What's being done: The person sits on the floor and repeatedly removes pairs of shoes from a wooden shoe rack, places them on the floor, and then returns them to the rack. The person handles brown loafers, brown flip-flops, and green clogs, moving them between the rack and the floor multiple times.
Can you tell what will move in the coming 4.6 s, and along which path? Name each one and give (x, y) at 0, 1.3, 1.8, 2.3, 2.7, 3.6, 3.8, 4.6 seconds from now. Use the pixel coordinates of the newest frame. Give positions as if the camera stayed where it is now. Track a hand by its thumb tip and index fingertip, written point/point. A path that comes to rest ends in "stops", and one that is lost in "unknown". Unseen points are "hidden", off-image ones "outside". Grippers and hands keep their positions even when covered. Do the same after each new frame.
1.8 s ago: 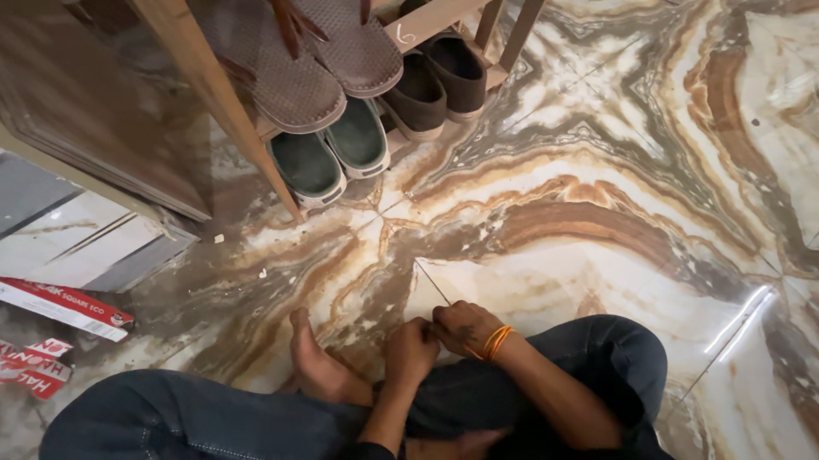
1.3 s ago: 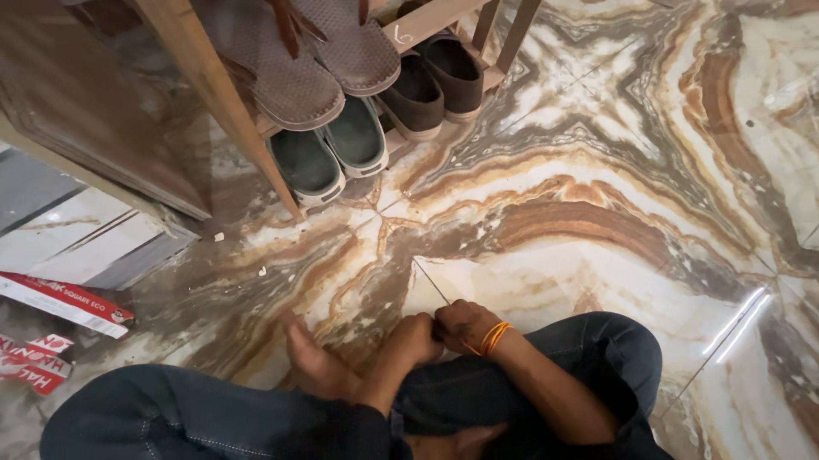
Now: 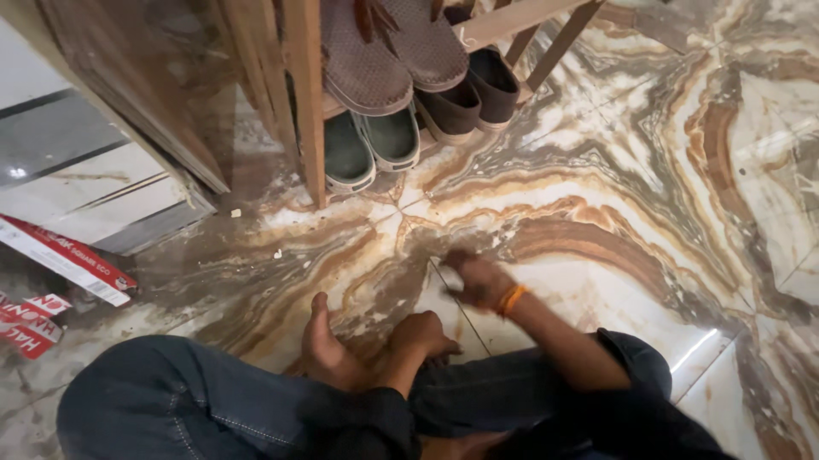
brown loafer: (447, 107) (457, 158) (494, 247) (521, 232) (688, 279) (790, 423) stops
brown loafer: (491, 84) (506, 140) (568, 234) (609, 233) (771, 255) outside stops
green clog: (346, 151) (346, 151) (346, 151) (320, 148) (333, 145) (595, 206) (794, 262) outside
green clog: (390, 135) (390, 135) (390, 135) (385, 130) (393, 132) (627, 177) (785, 249) outside
left hand: (459, 350)/(441, 354) (455, 351)/(433, 344) (435, 207)/(423, 216) (383, 157)/(363, 118) (386, 160)/(371, 123) (595, 194)/(580, 182) (718, 266)/(718, 269) (660, 322)/(659, 322)
right hand: (445, 289)/(437, 263) (494, 218)/(504, 191) (535, 311)/(541, 300) (537, 291)/(539, 285) (680, 301)/(678, 296) outside outside outside

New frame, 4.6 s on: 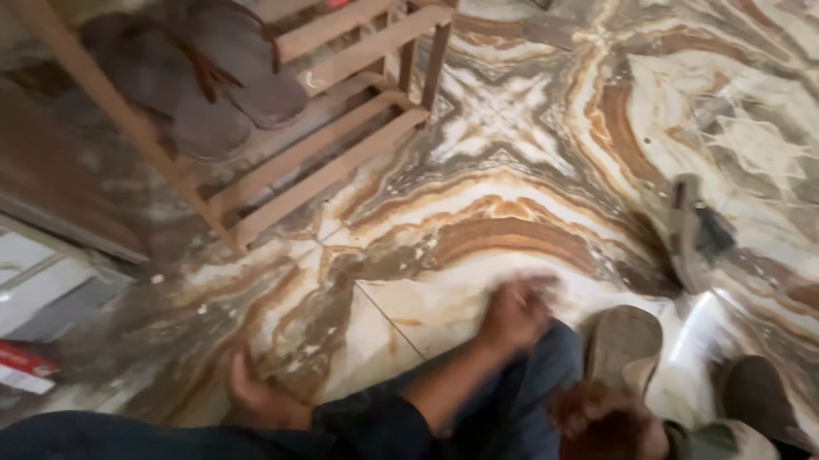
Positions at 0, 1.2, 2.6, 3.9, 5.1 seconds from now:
brown flip-flop: (173, 92) (480, 138) (645, 213) (645, 213) (645, 267)
brown flip-flop: (246, 64) (554, 151) (681, 386) stops
left hand: (543, 293)/(546, 293) (533, 187)/(534, 169) (423, 318)/(412, 285) (414, 361)/(411, 364) (440, 371)/(419, 383)
right hand: (658, 422)/(613, 404) (435, 337)/(429, 342) (471, 339)/(430, 297) (413, 319)/(420, 305) (650, 287)/(657, 288)

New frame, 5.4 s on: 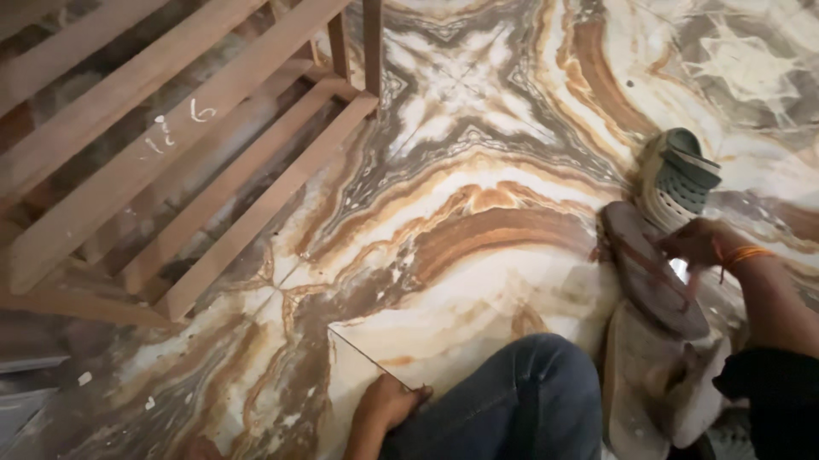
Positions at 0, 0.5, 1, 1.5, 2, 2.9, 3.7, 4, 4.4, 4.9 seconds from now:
green clog: (717, 441) (717, 441) (717, 441) (717, 441) (717, 441) (717, 441) (717, 441) (717, 441) (717, 441) outside
green clog: (677, 180) (661, 179) (667, 179) (694, 197) (609, 165) (342, 274) (361, 295) stops
brown flip-flop: (653, 268) (633, 268) stops
left hand: (428, 392)/(411, 402) (428, 395)/(407, 404) (428, 390)/(407, 394) (431, 391)/(407, 386) (399, 372)/(393, 385) (358, 312)/(321, 300) (348, 358)/(324, 340) (345, 368)/(329, 351) (337, 372)/(330, 366) (353, 365)/(356, 354)
right hand: (661, 248)/(668, 228) (644, 182)/(673, 146) (652, 191)/(673, 168) (686, 221)/(700, 209) (598, 201)/(620, 206) (366, 353)/(369, 358) (684, 388)/(696, 380) (607, 365)/(596, 353) (616, 352)/(612, 337) (708, 459)/outside

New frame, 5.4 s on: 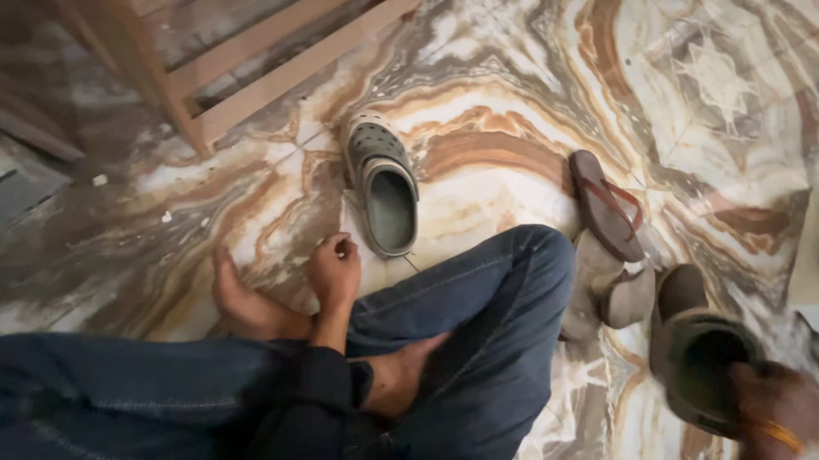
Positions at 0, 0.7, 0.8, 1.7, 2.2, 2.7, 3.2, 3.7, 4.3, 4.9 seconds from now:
green clog: (708, 371) (311, 211) (308, 211) (348, 201) (335, 192) (342, 189) (346, 182) (357, 170) (343, 189) (342, 193)
green clog: (380, 183) (380, 183) (380, 183) (406, 193) (401, 195) (396, 192) (396, 191) (400, 186) (395, 193) (399, 193)
left hand: (348, 242)/(347, 235) (282, 230)/(260, 218) (300, 236)/(264, 222) (323, 211)/(318, 165) (322, 216)/(288, 182) (335, 229)/(302, 202) (336, 217)/(301, 192) (351, 202)/(348, 173) (331, 233)/(305, 207) (332, 234)/(307, 210)
right hand: (728, 371)/(746, 371) (336, 211)/(344, 187) (336, 223)/(340, 207) (433, 186)/(439, 176) (435, 208)/(446, 203) (426, 210)/(435, 212) (422, 203)/(432, 182) (410, 182)/(406, 153) (421, 212)/(439, 205) (423, 213)/(440, 207)

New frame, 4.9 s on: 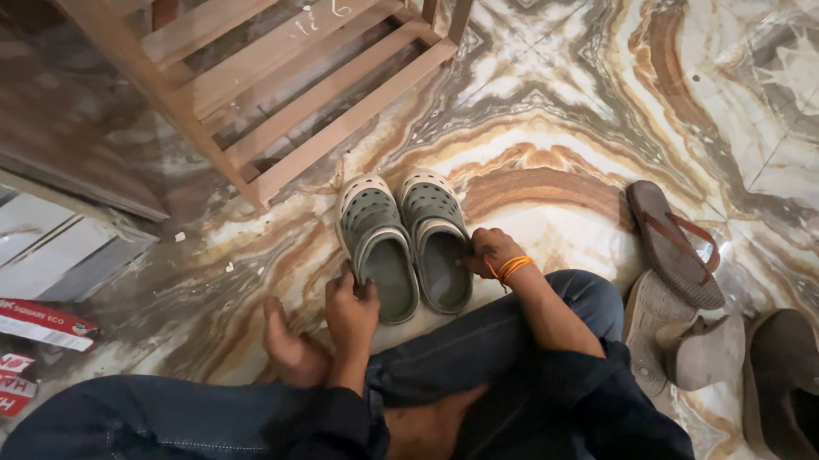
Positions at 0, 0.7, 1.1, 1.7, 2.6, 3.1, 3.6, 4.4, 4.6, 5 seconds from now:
green clog: (377, 248) (378, 247) (378, 245) (401, 220) (260, 129) (268, 133) (268, 133) (256, 131) stops
green clog: (436, 241) (437, 239) (436, 233) (463, 209) (313, 99) (326, 112) (326, 112) (317, 106) (313, 103) (313, 100)
left hand: (370, 284)/(348, 261) (373, 282)/(346, 257) (374, 282)/(352, 257) (385, 299)/(371, 284) (251, 284)/(319, 258) (405, 319)/(376, 282) (418, 314)/(414, 297) (350, 165)/(336, 144) (331, 159)/(323, 138) (344, 159)/(325, 139)
right hand: (458, 263)/(477, 256) (461, 246)/(481, 253) (403, 262)/(434, 258) (434, 224)/(449, 226) (277, 120)/(292, 111) (382, 254)/(373, 227) (468, 274)/(468, 262) (446, 295)/(450, 289) stops

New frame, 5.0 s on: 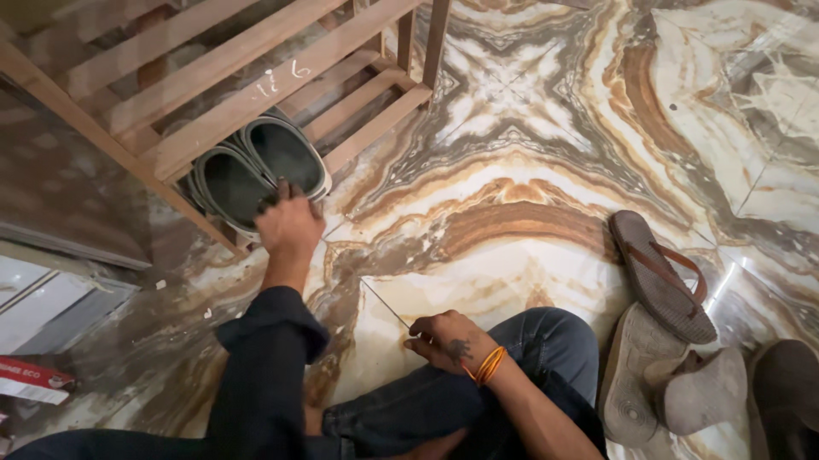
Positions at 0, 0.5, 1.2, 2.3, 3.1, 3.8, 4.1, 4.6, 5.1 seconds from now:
green clog: (232, 185) (221, 176) (213, 175) (218, 180) (209, 174) (213, 172) (212, 170) (212, 172) (219, 181)
green clog: (283, 153) (284, 150) (277, 147) (273, 149) (272, 142) stops
left hand: (310, 208)/(292, 189) (289, 178)/(263, 149) (278, 167)/(255, 137) (285, 200)/(241, 172) (285, 170)/(259, 136) (279, 165)/(244, 135) (281, 162)/(241, 132) (282, 211)/(254, 183) (357, 282)/(342, 251)

